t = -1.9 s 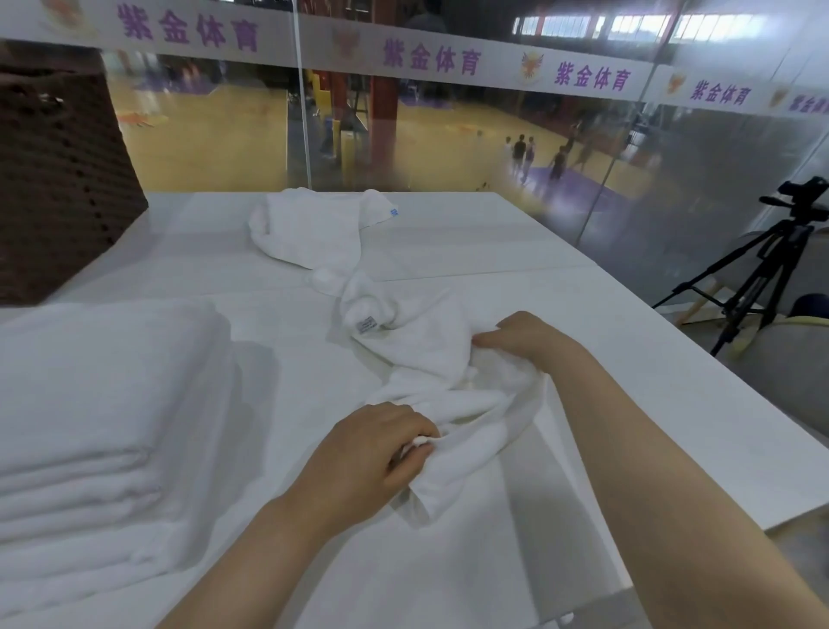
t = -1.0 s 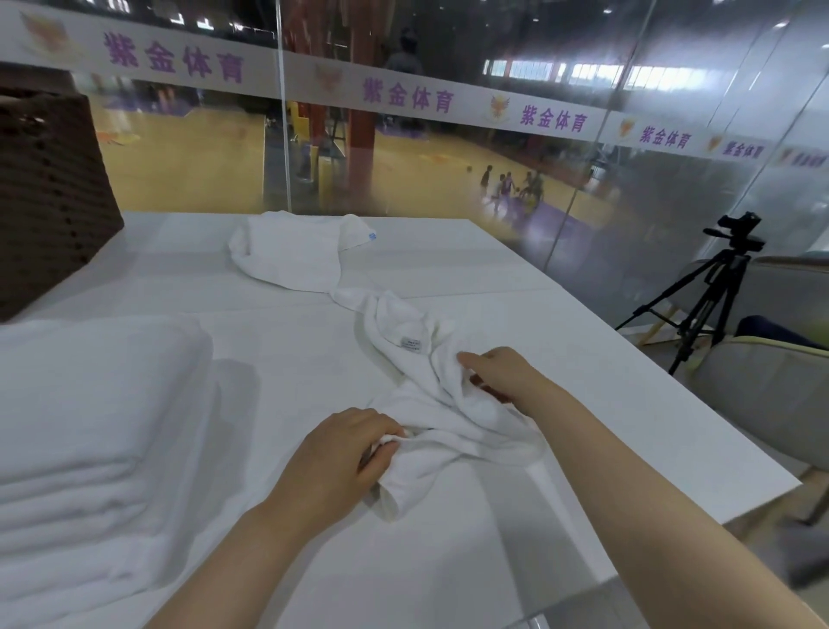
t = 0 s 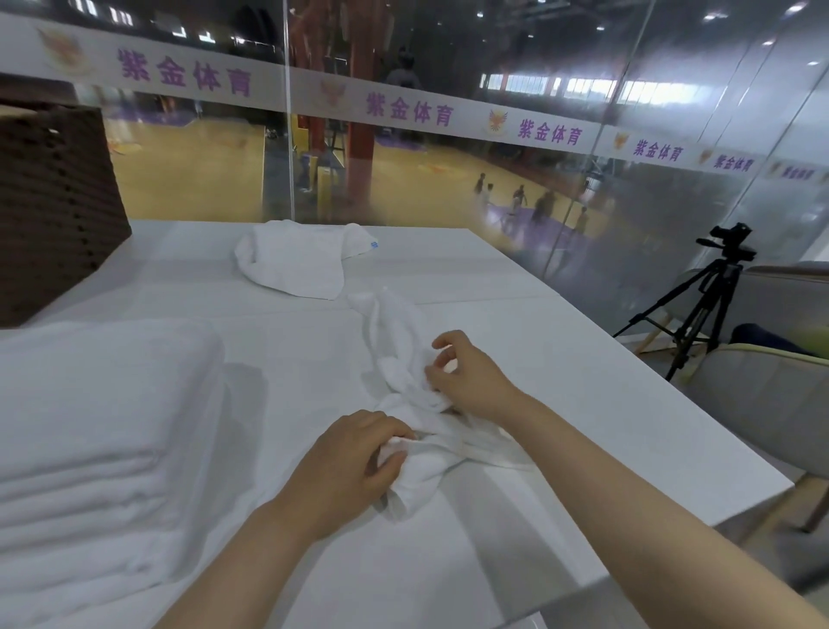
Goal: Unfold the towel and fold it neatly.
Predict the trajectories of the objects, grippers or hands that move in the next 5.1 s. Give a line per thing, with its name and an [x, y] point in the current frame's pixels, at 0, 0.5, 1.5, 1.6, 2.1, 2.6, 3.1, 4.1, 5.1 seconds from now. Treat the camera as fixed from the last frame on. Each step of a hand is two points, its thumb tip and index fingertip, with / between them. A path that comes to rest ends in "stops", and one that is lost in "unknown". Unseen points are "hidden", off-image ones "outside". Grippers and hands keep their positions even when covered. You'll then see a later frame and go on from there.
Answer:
white towel with grey label: [417, 402] [407, 406] [438, 412] [438, 412] [461, 420] [445, 382] [466, 305] [491, 271] [493, 195]
left hand: [405, 453]/[416, 444] [397, 453]/[400, 457] [409, 452]/[400, 452] [418, 452]/[408, 452] [460, 330]/[457, 331] [454, 250]/[454, 254] [403, 101]/[405, 111] [344, 49]/[345, 47] [385, 51]/[386, 53]
right hand: [427, 366]/[430, 349] [403, 372]/[411, 369] [467, 411]/[467, 403] [467, 399]/[471, 407] [468, 313]/[462, 324] [523, 379]/[527, 384] [654, 244]/[685, 221] [667, 128]/[664, 147] [655, 127]/[643, 116]

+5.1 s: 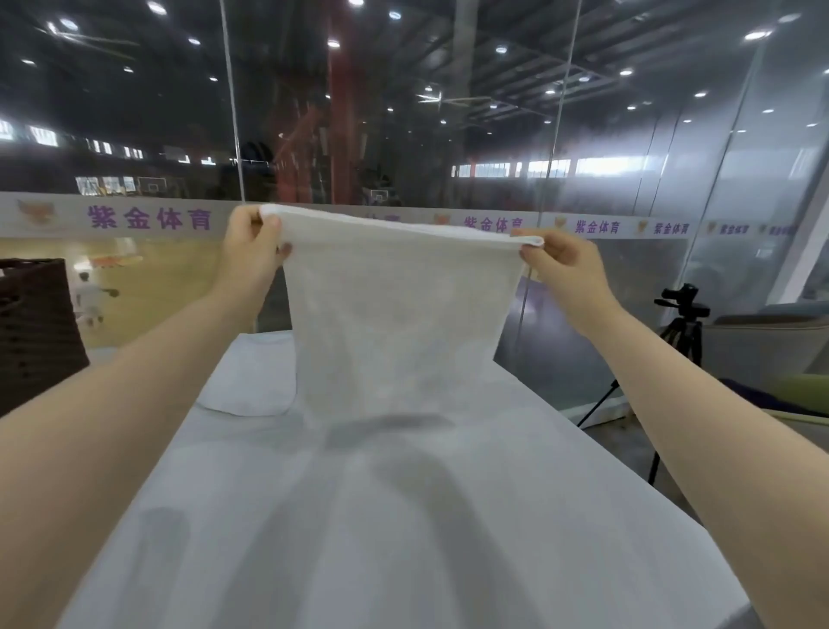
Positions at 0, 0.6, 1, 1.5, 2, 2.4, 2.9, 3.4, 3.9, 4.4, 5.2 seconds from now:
white towel with grey label: [395, 318] [420, 539] [413, 544] [418, 494] [422, 501] [421, 512] [421, 512] [421, 512] [421, 512] [410, 522] [411, 527]
left hand: [276, 215]/[280, 215] [287, 601]/[274, 608] [295, 504]/[294, 515] [327, 417]/[324, 425] [340, 433]/[334, 420] [413, 473]/[413, 444] [376, 475]/[370, 445] [387, 549]/[382, 492] [365, 548]/[361, 507] [556, 618]/[561, 586] [537, 549]/[534, 555]
right hand: [525, 248]/[514, 240] [586, 613]/[567, 618] [550, 514]/[542, 524] [518, 438]/[511, 448] [515, 451]/[515, 425] [423, 473]/[429, 448] [492, 480]/[496, 455] [459, 546]/[455, 503] [512, 565]/[500, 527] [521, 462]/[535, 482] [516, 451]/[521, 464]

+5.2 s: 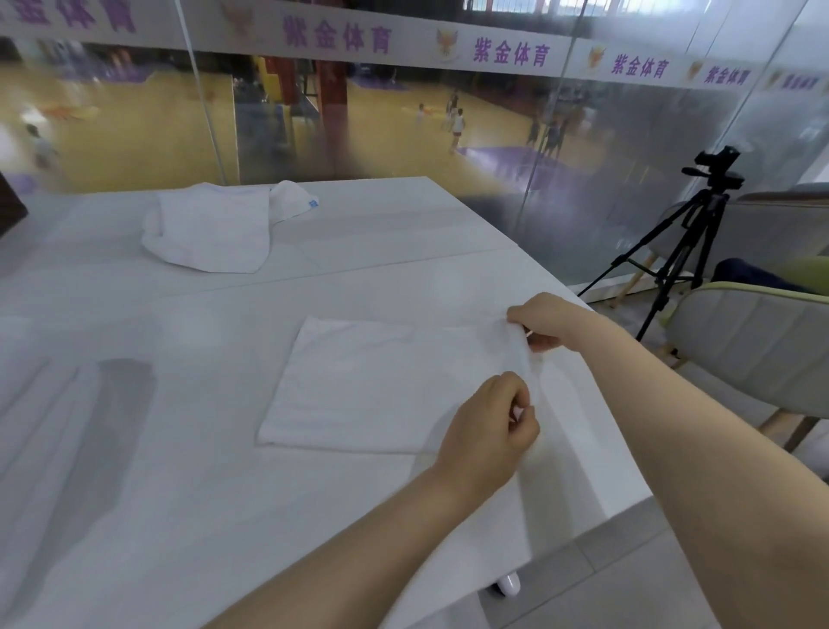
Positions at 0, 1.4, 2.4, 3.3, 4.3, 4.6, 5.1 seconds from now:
white towel with grey label: [395, 385] [336, 387] [346, 375] [339, 430] outside outside outside
left hand: [523, 407]/[519, 412] [252, 411]/[246, 392] [301, 404]/[269, 352] [316, 503]/[288, 404] outside outside unknown
right hand: [511, 315]/[514, 328] [316, 298]/[296, 290] [369, 379]/[399, 342] [364, 457]/[385, 398] outside/[30, 220] outside outside

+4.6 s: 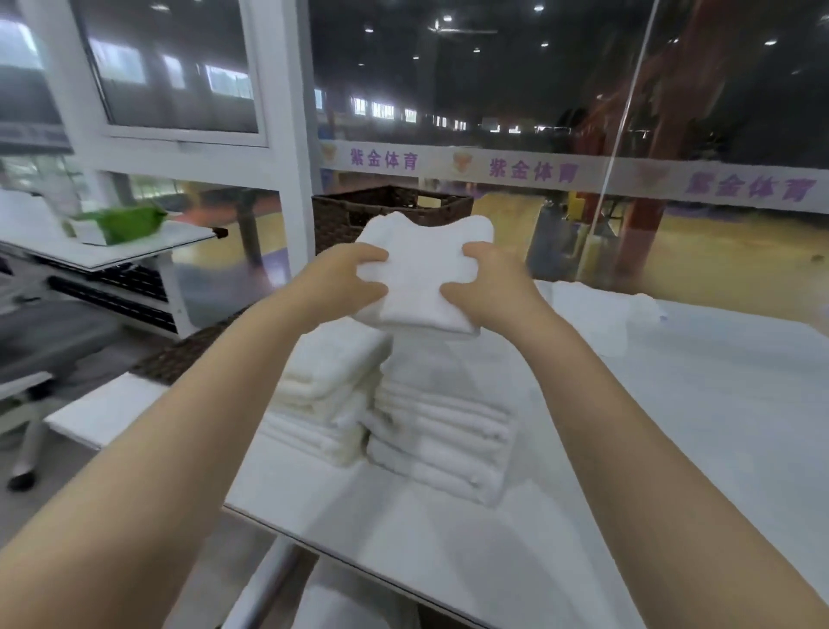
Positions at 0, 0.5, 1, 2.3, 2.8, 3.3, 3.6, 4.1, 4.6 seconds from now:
white towel with grey label: [418, 272] [294, 307] [308, 320] [327, 324] hidden hidden hidden hidden hidden
white towel with blue tag: [598, 315] [598, 315] [598, 315] [598, 315] [598, 315] [598, 315] [589, 318] [608, 353] [630, 387]
left hand: [386, 281]/[389, 249] [266, 320]/[280, 300] [273, 327]/[289, 322] [596, 377]/[607, 344] [615, 436]/[616, 411] [615, 444]/[595, 429] [612, 446]/[594, 435] [622, 449]/[612, 409] [664, 501]/[650, 483]
right hand: [444, 280]/[465, 241] [316, 313]/[339, 299] [314, 332]/[352, 311] [619, 361]/[626, 350] [685, 437]/[689, 425] [616, 368]/[617, 349] [625, 374]/[622, 375] [652, 441]/[646, 441] [689, 512]/[666, 503]

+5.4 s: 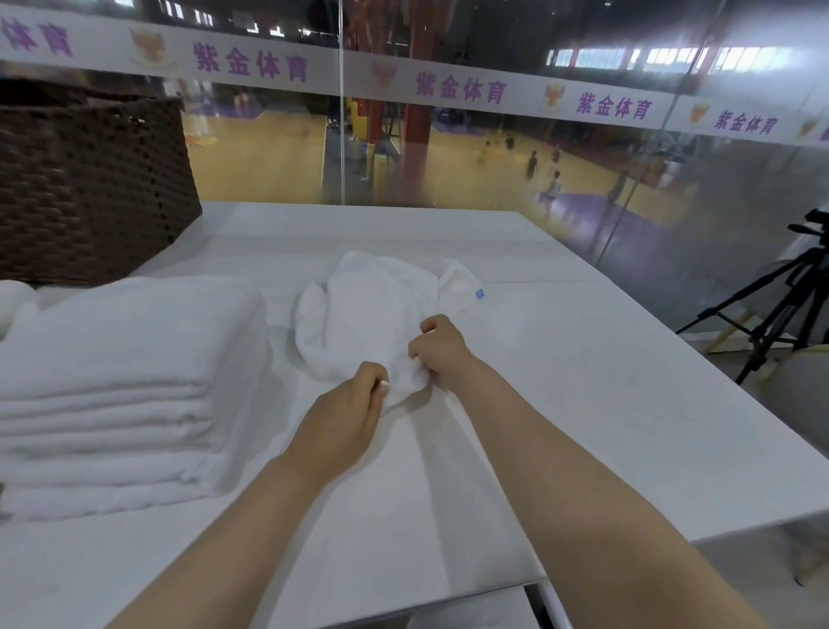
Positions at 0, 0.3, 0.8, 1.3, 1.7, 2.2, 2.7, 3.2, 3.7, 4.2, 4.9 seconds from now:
white towel with blue tag: [370, 320] [380, 328] [380, 337] [379, 349] [380, 344] [371, 349] [377, 353] [395, 371] [404, 366] [397, 367] [388, 362]
left hand: [384, 384]/[379, 393] [361, 370]/[360, 381] [372, 375]/[365, 350] [367, 389]/[372, 396] [396, 406]/[379, 350] [362, 381]/[376, 378] [375, 400]/[366, 378] [363, 400]/[364, 362] [367, 387]/[385, 379] [382, 399]/[400, 387] [433, 396]/[443, 401]
right hand: [412, 351]/[418, 335] [443, 317]/[445, 310] [411, 364]/[385, 354] [439, 357]/[455, 349] [408, 378]/[391, 356] [408, 346]/[397, 355] [470, 292]/[466, 295] [473, 407]/[464, 392] [559, 382]/[565, 349] [511, 384]/[511, 390] [449, 390]/[452, 376]

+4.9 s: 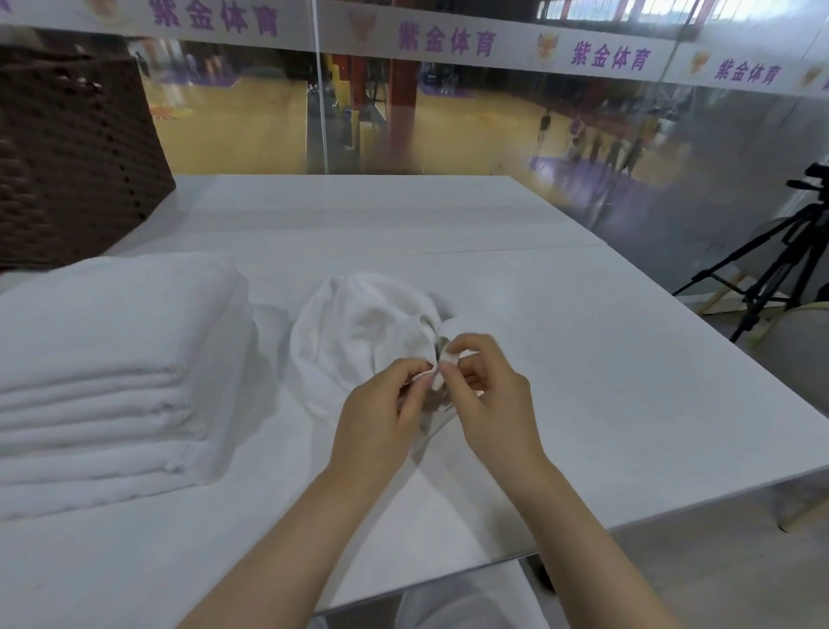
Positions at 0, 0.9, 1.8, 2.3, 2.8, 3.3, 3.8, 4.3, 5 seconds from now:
white towel with blue tag: [376, 340] [367, 347] [385, 350] [406, 332] [431, 312] [451, 336] [521, 291] [579, 231] [560, 190]
left hand: [427, 372]/[439, 377] [425, 390]/[434, 374] [414, 409]/[428, 397] [342, 271]/[349, 268] [358, 200]/[376, 203] [470, 247]/[454, 244] [486, 130]/[473, 129] outside outside
right hand: [445, 365]/[447, 351] [443, 313]/[441, 317] [462, 347]/[474, 351] [528, 227]/[520, 190] [530, 257]/[546, 268] [595, 309]/[592, 317] [754, 171]/[756, 156] outside outside

